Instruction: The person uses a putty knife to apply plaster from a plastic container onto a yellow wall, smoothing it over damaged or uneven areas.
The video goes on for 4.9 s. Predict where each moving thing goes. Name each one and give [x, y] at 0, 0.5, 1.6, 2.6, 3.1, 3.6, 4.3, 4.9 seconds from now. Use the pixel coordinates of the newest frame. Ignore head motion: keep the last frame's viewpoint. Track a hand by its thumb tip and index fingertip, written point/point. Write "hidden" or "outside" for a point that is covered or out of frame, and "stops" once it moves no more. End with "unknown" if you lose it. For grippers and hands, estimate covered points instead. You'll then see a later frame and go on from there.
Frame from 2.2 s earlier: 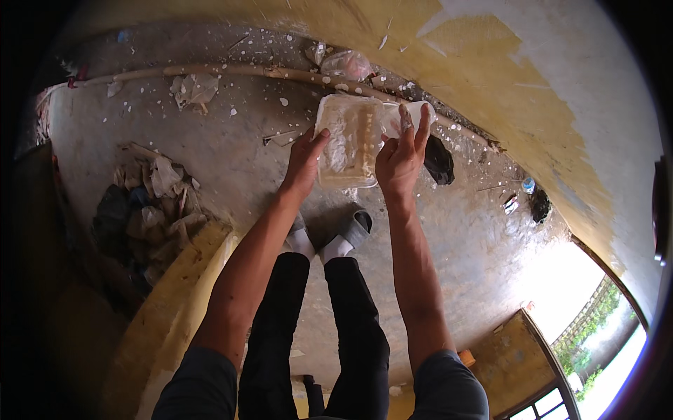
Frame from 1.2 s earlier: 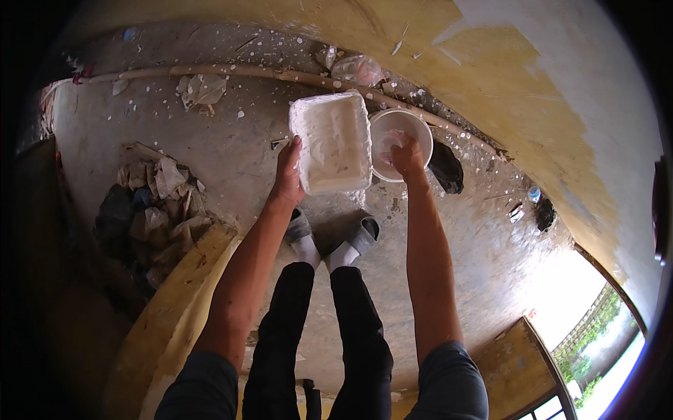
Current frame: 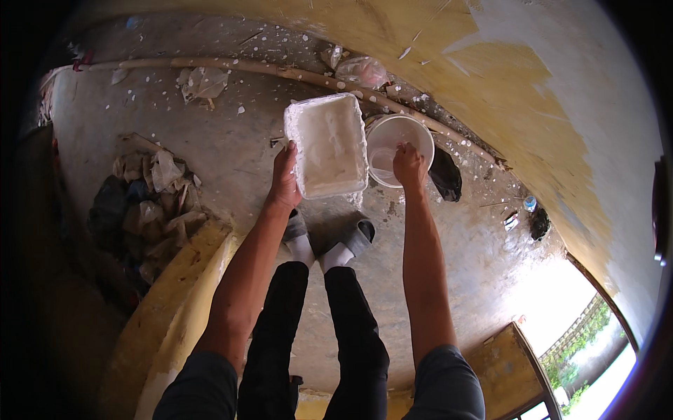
rectangular plastic plaster tray: [327, 146] [312, 147] [321, 249] hidden hidden hidden hidden hidden
red plaster-coated putty knife: [387, 156] [401, 158] [553, 222] hidden hidden hidden hidden hidden
left hand: [293, 143]/[310, 135] [274, 148]/[294, 139] [222, 270]/[265, 210] unknown
right hand: [398, 151]/[398, 144] [399, 147]/[400, 139] [560, 247]/[565, 225] unknown

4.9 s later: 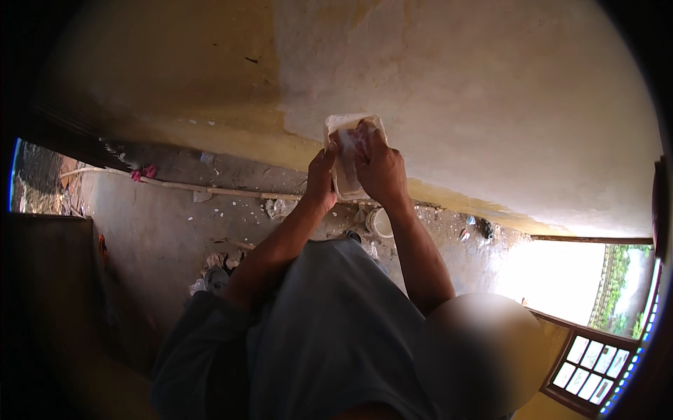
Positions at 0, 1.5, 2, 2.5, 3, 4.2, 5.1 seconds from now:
rectangular plastic plaster tray: [354, 156] [376, 162] [375, 160] [369, 159] stops
red plaster-coated putty knife: [352, 142] [406, 141] [376, 146] [372, 144] [380, 144] [371, 144] [379, 142]
left hand: [332, 144]/[344, 144] [356, 149]/[366, 147] [356, 149]/[366, 148] [349, 148]/[360, 147] stops
right hand: [358, 154]/[366, 133] [411, 149]/[417, 126] [381, 156]/[385, 132] [377, 153]/[385, 131] [386, 154]/[393, 140] [375, 154]/[382, 136] [385, 152]/[390, 128]

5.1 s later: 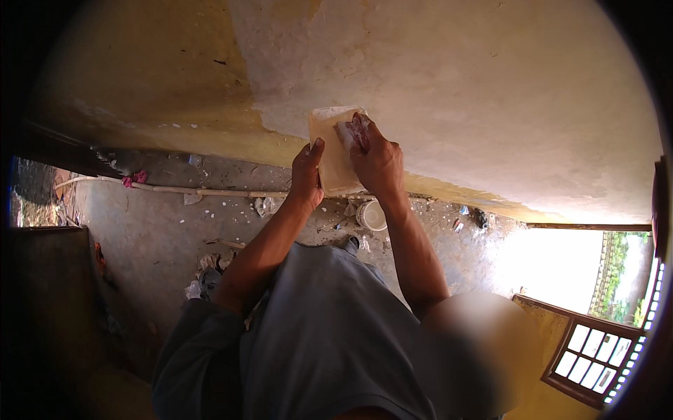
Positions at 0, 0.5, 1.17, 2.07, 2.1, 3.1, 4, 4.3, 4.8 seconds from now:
rectangular plastic plaster tray: [340, 151] [338, 152] [336, 158] [348, 158] [348, 158] [344, 160] [353, 162] [350, 166] [353, 169]
red plaster-coated putty knife: [351, 134] [337, 137] [353, 136] [345, 144] [344, 144] [360, 140] [348, 137] [356, 138] [356, 140]
left hand: [320, 140]/[330, 138] [318, 141]/[329, 139] [314, 147]/[326, 145] [328, 146]/[338, 142] [327, 146]/[338, 142] [325, 147]/[335, 145] [334, 152]/[342, 149] stops
right hand: [358, 145]/[362, 119] [338, 144]/[347, 123] [360, 145]/[365, 118] [347, 154]/[355, 135] [347, 153]/[355, 135] [364, 151]/[374, 132] [358, 144]/[364, 118] stops

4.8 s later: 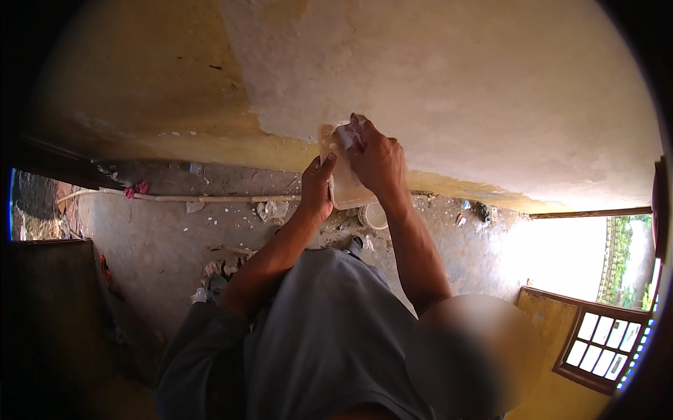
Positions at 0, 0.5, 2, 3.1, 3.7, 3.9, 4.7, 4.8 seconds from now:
red plaster-coated putty knife: [350, 135] [376, 136] [367, 131] [342, 153] [357, 149] [343, 153] stops
right hand: [350, 138]/[356, 118] [375, 138]/[379, 118] [374, 141]/[372, 115] [346, 164]/[356, 144] [363, 161]/[368, 139] [350, 163]/[356, 141] [350, 161]/[360, 144] [349, 162]/[360, 145]

